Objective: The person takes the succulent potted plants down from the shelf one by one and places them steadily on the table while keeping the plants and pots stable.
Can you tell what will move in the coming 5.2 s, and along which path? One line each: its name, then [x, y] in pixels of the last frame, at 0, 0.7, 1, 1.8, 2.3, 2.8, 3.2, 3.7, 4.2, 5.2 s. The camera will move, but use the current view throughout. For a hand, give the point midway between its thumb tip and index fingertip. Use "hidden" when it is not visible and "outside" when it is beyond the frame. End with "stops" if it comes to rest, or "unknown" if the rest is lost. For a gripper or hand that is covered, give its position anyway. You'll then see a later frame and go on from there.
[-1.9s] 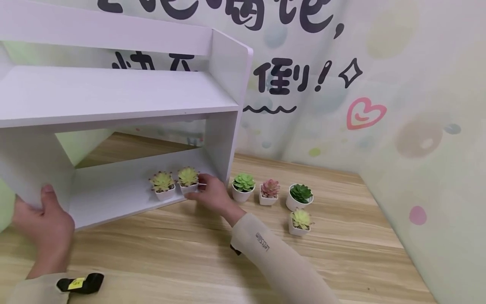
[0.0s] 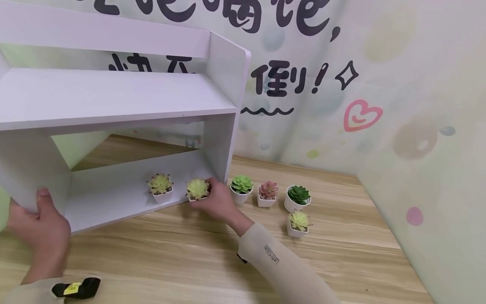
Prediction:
pale green succulent in white square pot: [198, 192] [228, 206] [245, 210] [264, 213] [265, 215] stops
left hand: [36, 184] [19, 182] [19, 188] [26, 196] [18, 190] [17, 187] [25, 188] [35, 184] stops
right hand: [197, 194] [225, 207] [241, 210] [261, 215] [262, 218] [263, 220] [261, 219] [256, 205] [191, 206] [159, 189]

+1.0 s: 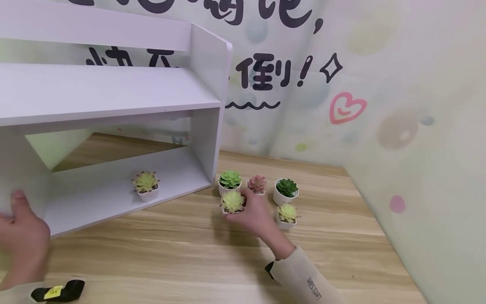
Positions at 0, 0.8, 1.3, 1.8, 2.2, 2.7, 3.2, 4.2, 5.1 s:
pale green succulent in white square pot: [232, 204] [253, 207] [253, 209] stops
left hand: outside outside outside outside outside [9, 186] [9, 186] stops
right hand: [229, 205] [250, 209] [251, 212] [252, 214] [250, 213] [244, 200] [178, 203] [145, 187] [154, 186]

